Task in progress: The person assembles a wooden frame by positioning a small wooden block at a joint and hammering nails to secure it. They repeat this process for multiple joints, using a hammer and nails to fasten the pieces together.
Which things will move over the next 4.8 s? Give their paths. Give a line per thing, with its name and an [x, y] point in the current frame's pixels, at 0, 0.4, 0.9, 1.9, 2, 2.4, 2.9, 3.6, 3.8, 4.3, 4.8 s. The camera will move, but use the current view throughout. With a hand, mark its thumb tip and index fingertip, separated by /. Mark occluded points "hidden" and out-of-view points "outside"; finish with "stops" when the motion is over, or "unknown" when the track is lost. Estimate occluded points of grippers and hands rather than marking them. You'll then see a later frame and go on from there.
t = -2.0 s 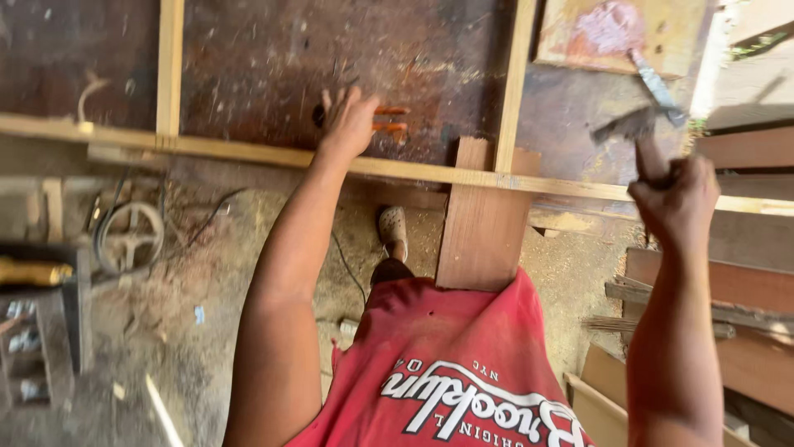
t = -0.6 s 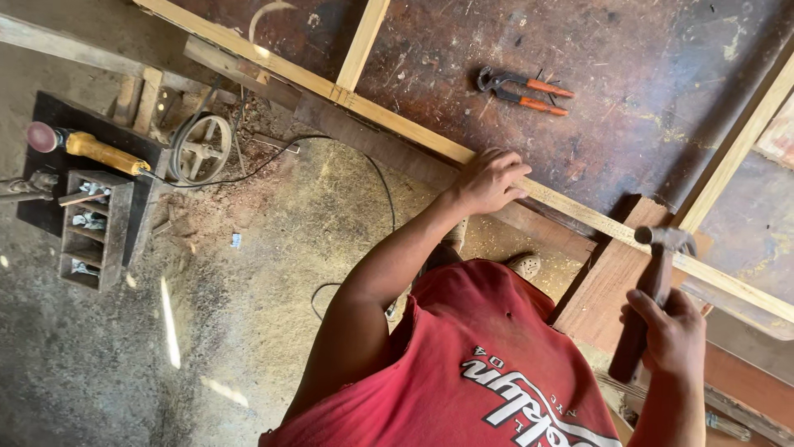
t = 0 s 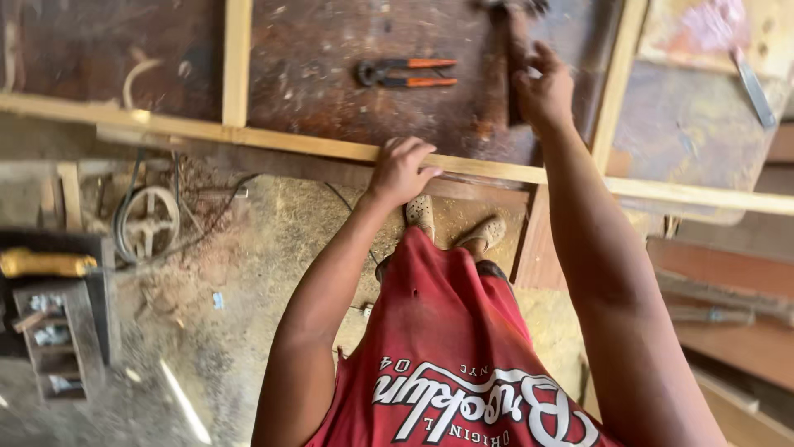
claw hammer: [519, 50] [512, 74] stops
small plywood board: [546, 236] [546, 236] [600, 232] [453, 248] [405, 225] [269, 180] [252, 129] [258, 132] [215, 125] stops
wooden lattice frame: [416, 159] [453, 157] [500, 160] [434, 155] [399, 136] [354, 102] [379, 115] [389, 124] [395, 124] [365, 130] [358, 118]
left hand: [442, 172]/[436, 151] [469, 176]/[473, 142] [477, 159]/[468, 142] [191, 120]/[184, 72] [187, 109]/[182, 73] [219, 109]/[215, 91] [224, 110]/[225, 90] [246, 121]/[232, 69] [265, 138]/[235, 53] [262, 142]/[228, 52] [252, 139]/[259, 78]
right hand: [519, 80]/[543, 42] [589, 236]/[605, 233] [583, 237]/[584, 242] [477, 261]/[483, 258] [441, 249]/[447, 247] [333, 211]/[345, 219] [294, 166]/[302, 174] [307, 172]/[332, 166] [304, 150]/[315, 112] [286, 133]/[273, 104] [280, 135]/[277, 111]

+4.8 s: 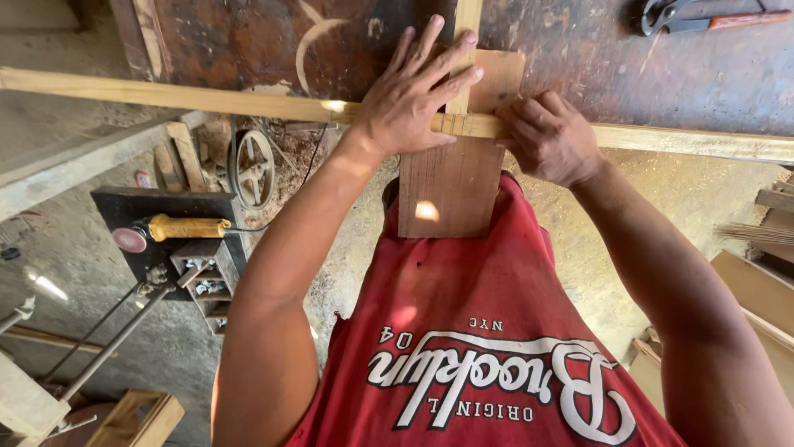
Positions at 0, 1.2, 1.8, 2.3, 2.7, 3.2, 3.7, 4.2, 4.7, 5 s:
claw hammer: outside outside outside outside [681, 149] [531, 187] [507, 183] [488, 152] [475, 159] [469, 163]
wooden lattice frame: [658, 139] [707, 174] [609, 183] stops
small nail: hidden hidden hidden hidden [355, 150] [423, 123] [428, 119] stops
left hand: [454, 144]/[483, 74] [443, 147]/[462, 86] outside outside [361, 136]/[360, 133] [424, 115]/[421, 117] [426, 112]/[424, 111] [427, 112]/[418, 84] [427, 104]/[420, 79] [432, 111]/[426, 74]
right hand: [502, 143]/[502, 114] [496, 152]/[501, 129] [611, 52]/[617, 2] [726, 30]/[760, 8] [627, 197]/[645, 170] [507, 232]/[527, 219] [496, 221]/[519, 196] [505, 189]/[513, 142] [501, 200]/[508, 144] [497, 205]/[505, 152]

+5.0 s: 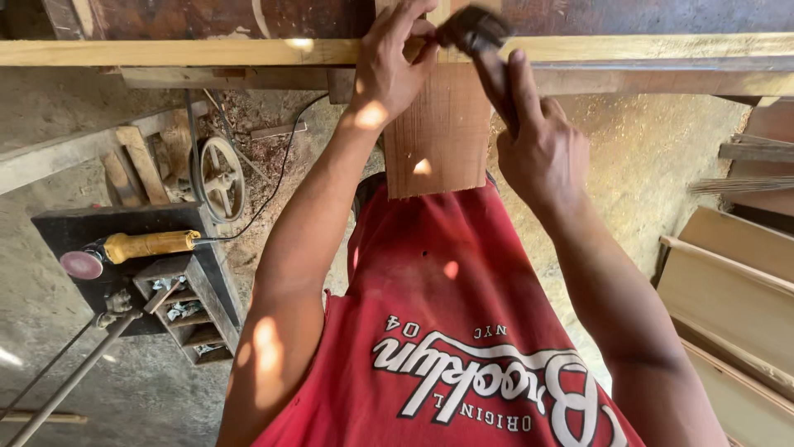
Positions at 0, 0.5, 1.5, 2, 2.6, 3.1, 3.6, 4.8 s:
claw hammer: [494, 77] [556, 112] [565, 99] [543, 83] [554, 94] [584, 91] [540, 99] outside
small nail: [438, 41] [461, 68] [461, 68] [461, 68] [461, 68] [461, 68] [461, 68] hidden
left hand: [437, 43]/outside [437, 97]/outside [452, 101]/[459, 17] [448, 95]/[459, 14] [451, 92]/[461, 5] [449, 96]/[460, 13] [456, 99]/[462, 16] [326, 122]/[315, 45]
right hand: [528, 127]/[537, 49] [547, 157]/[576, 96] [546, 143]/[581, 77] [526, 136]/[553, 65] [551, 132]/[568, 72] [567, 140]/[579, 84] [544, 139]/[550, 89] outside

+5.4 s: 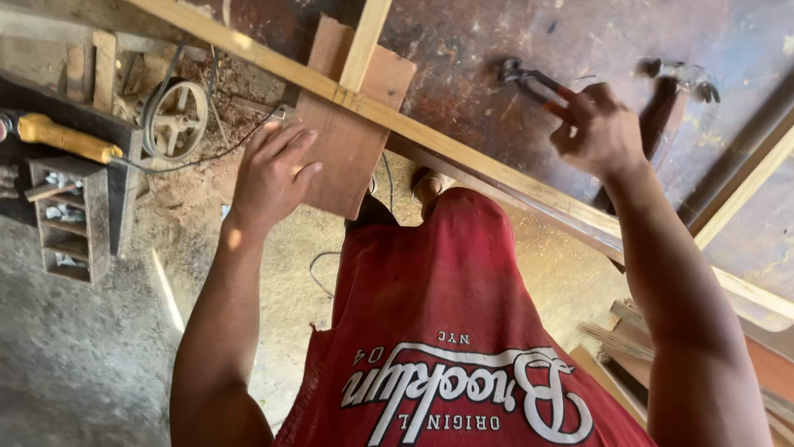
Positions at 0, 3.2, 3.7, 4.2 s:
left hand: [320, 165]/[312, 133] [518, 56]/[512, 62] [513, 43]/[504, 50] [393, 23]/[382, 9]

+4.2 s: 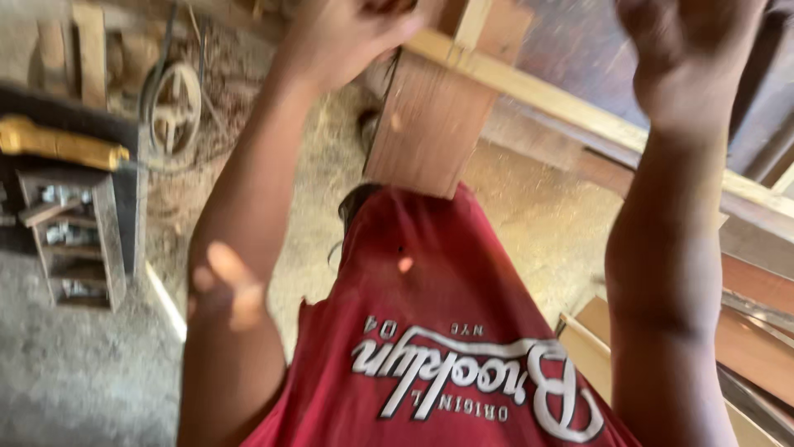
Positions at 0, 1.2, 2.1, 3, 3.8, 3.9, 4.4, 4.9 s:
orange-handled pincers: hidden outside [619, 25] stops
metal glue knife: hidden outside hidden [432, 65] [416, 91] [421, 99] [693, 129] outside
left hand: [414, 28]/[398, 12] outside [291, 41]/[248, 4] [340, 62]/[285, 46] [330, 78]/[272, 48] [331, 80]/[284, 72] [335, 72]/[266, 54] [477, 149]/[461, 118]

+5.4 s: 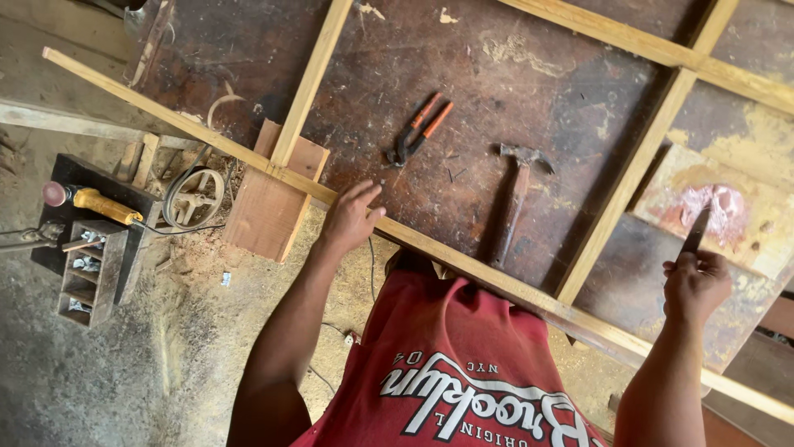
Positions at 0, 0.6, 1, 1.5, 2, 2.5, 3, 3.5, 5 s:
small plywood board: [277, 192] [277, 192] [277, 192] [277, 192] [277, 192] [277, 192] [277, 192] [277, 192] [222, 109]
metal glue knife: [697, 230] outside outside outside outside [600, 128] [596, 229] stops
wooden lattice frame: [416, 241] [416, 241] [416, 241] [416, 241] [416, 241] [416, 241] [416, 241] [396, 239] [439, 278]
left hand: [381, 209]/[374, 184] [346, 77]/[321, 47] [348, 82]/[327, 57] [346, 83]/[325, 61] [342, 77]/[322, 53] [318, 87]/[298, 66] [305, 87]/[293, 60] [207, 189]/[207, 189] [177, 106]/[184, 138]
right hand: [684, 253]/[686, 250] outside outside outside outside [604, 198]/[604, 194] [633, 260]/[647, 250] [406, 238]/[408, 221] [383, 242]/[393, 223]

